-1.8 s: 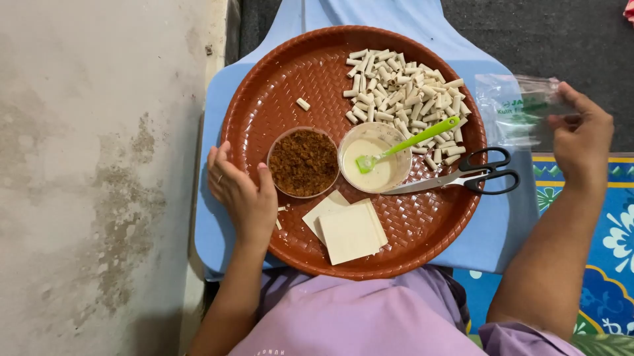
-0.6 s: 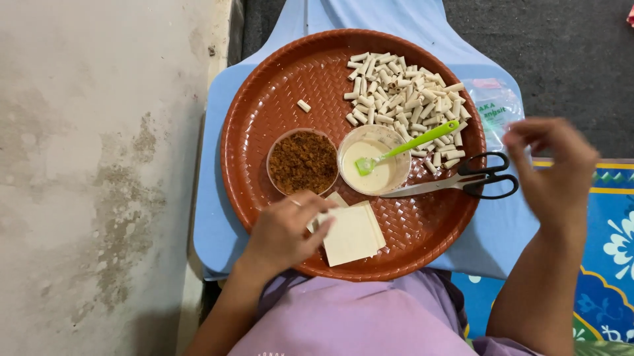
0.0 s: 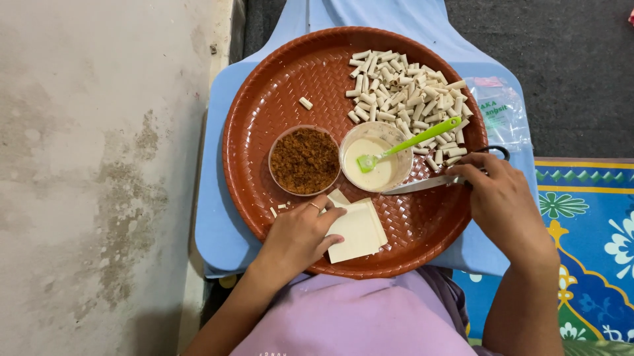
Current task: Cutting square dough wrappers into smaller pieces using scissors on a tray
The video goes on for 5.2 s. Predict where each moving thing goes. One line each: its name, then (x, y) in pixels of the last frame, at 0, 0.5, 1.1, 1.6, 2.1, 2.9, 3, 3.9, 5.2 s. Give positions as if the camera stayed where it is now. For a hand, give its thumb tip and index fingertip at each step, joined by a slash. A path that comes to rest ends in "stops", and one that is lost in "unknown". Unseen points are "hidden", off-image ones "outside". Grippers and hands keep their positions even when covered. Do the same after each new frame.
black-handled scissors: (455, 178) (450, 173) (446, 176) (462, 199) (469, 231) (452, 237) (450, 235) (443, 234) (438, 232)
square dough wrapper: (352, 232) (352, 232) (353, 226) (356, 232) (364, 216) (365, 212) (366, 213) (366, 213) (367, 218)
left hand: (338, 236)/(341, 209) (337, 221)/(344, 210) (339, 218)/(339, 216) (348, 225)/(346, 217) (349, 220)/(355, 198) (349, 218)/(354, 186) (349, 219)/(356, 188) (351, 220)/(356, 187) (357, 224)/(364, 192)
right hand: (474, 186)/(452, 172) (477, 180)/(461, 168) (481, 182)/(454, 165) (506, 217)/(474, 186) (469, 276)/(467, 233) (459, 292)/(440, 240) (463, 279)/(445, 239) (458, 280)/(446, 244) (447, 271)/(441, 243)

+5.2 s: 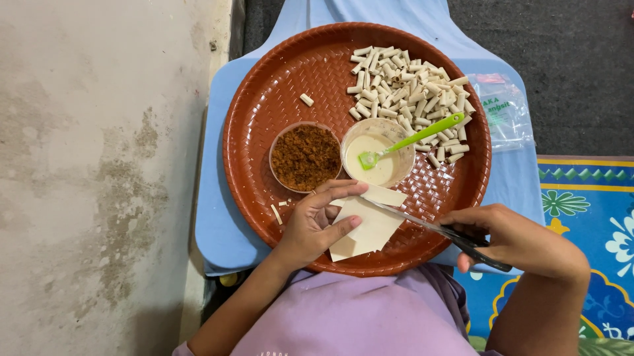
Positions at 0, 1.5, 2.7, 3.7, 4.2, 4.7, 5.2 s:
black-handled scissors: (439, 230) (456, 235) (441, 237) (440, 235) (433, 233) (432, 235) (427, 236)
left hand: (358, 222)/(365, 191) (347, 222)/(355, 206) (361, 230)/(371, 207) (361, 229)/(371, 204) (366, 229)/(375, 204) (366, 231)/(376, 205) (371, 235)/(381, 211)
right hand: (449, 270)/(442, 242) (474, 292)/(447, 239) (471, 296)/(442, 246) (467, 282)/(440, 244) (464, 287)/(439, 248) (455, 285)/(435, 245) (447, 281)/(433, 252)

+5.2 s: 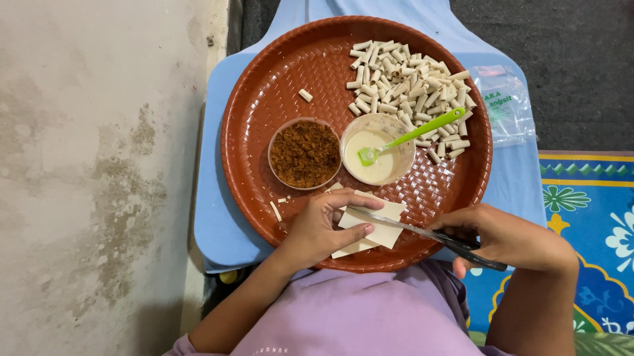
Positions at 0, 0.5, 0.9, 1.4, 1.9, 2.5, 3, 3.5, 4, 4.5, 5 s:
black-handled scissors: (426, 233) (429, 234) (479, 233) (494, 227) (491, 230) (481, 208) (487, 224) (486, 221) (470, 224) stops
square dough wrapper: (371, 219) (372, 217) (373, 219) (374, 218) (374, 218) (374, 218) (374, 218) (374, 218) (374, 218) (385, 219) (395, 224)
right hand: (446, 278)/(432, 250) (450, 281)/(430, 245) (498, 275)/(473, 243) (505, 274)/(486, 238) (503, 274)/(483, 240) (498, 253)/(474, 221) (505, 268)/(477, 230) (498, 272)/(475, 229) (479, 266)/(461, 229) stops

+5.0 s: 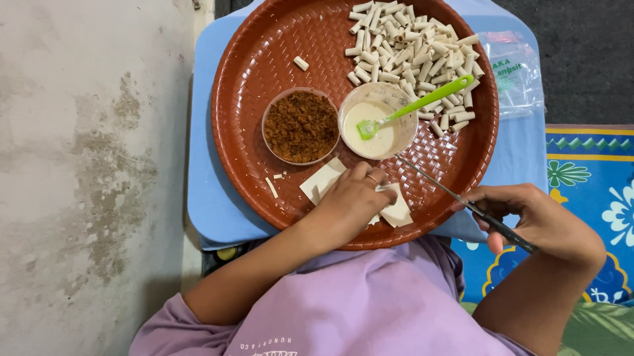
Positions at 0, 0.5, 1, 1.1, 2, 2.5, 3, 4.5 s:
black-handled scissors: (467, 205) (473, 203) (402, 190) (389, 188) (396, 183) (424, 171) (430, 171) (428, 166)
square dough wrapper: (393, 205) (395, 197) (394, 196) (395, 196) (407, 190) (412, 193) stops
square dough wrapper: (343, 205) (343, 205) (343, 205) (343, 205) (343, 205) (343, 205) (355, 205) (373, 194)
left hand: (379, 206)/(390, 198) (362, 201)/(371, 183) (340, 207)/(340, 180) (340, 208)/(341, 181) (340, 208)/(344, 180) (339, 203)/(342, 179) (339, 205)/(340, 181) (348, 177)/(356, 171)
right hand: (483, 247)/(458, 210) (486, 248)/(464, 208) (410, 229)/(403, 200) (389, 227)/(390, 199) (402, 222)/(405, 186) (425, 219)/(427, 179) (427, 217)/(429, 181) (403, 206)/(417, 173)

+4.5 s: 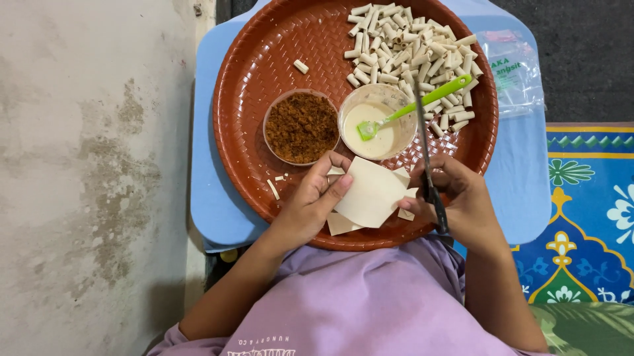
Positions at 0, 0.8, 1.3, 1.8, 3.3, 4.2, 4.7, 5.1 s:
black-handled scissors: (427, 166) (479, 199) (452, 212) (451, 209) (448, 208) (436, 209) stops
left hand: (348, 178)/(355, 172) (354, 202)/(368, 173) (365, 203)/(376, 167) (369, 207)/(381, 172) (369, 206)/(382, 171) (373, 211)/(386, 176) (376, 213)/(390, 180) (375, 214)/(391, 181)
right hand: (403, 205)/(416, 173) (480, 256)/(470, 198) (479, 266)/(442, 218) (480, 264)/(441, 213) (482, 249)/(440, 211) (461, 260)/(433, 218) (455, 257)/(434, 219) (453, 256)/(434, 221)

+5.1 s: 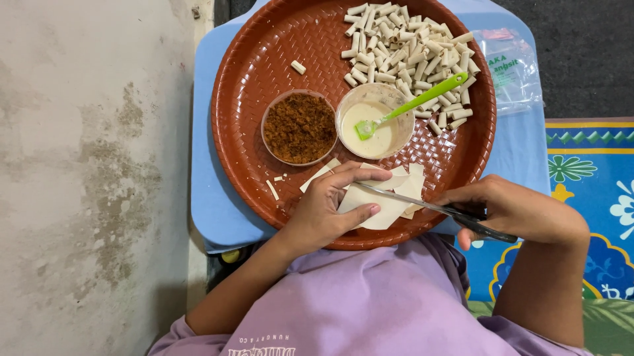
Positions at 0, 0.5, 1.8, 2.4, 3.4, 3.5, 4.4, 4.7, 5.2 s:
black-handled scissors: (435, 208) (434, 207) (481, 199) (456, 210) (446, 209) (446, 209) (434, 208) (434, 207) (428, 208)
square dough wrapper: (374, 201) (374, 201) (362, 194) (358, 191) (364, 193) (364, 193) (364, 195) (366, 195) (370, 198)
left hand: (374, 212)/(389, 179) (374, 213)/(389, 178) (366, 199)/(354, 187) (364, 199)/(368, 176) (367, 205)/(376, 181) (367, 205)/(376, 181) (368, 207)/(379, 183) (369, 207)/(378, 183) (376, 211)/(386, 187)
right hand: (453, 253)/(434, 218) (452, 253)/(438, 219) (487, 248)/(470, 202) (473, 256)/(453, 220) (475, 253)/(441, 220) (475, 255)/(442, 219) (460, 258)/(436, 217) (459, 256)/(438, 218) (451, 256)/(434, 220)

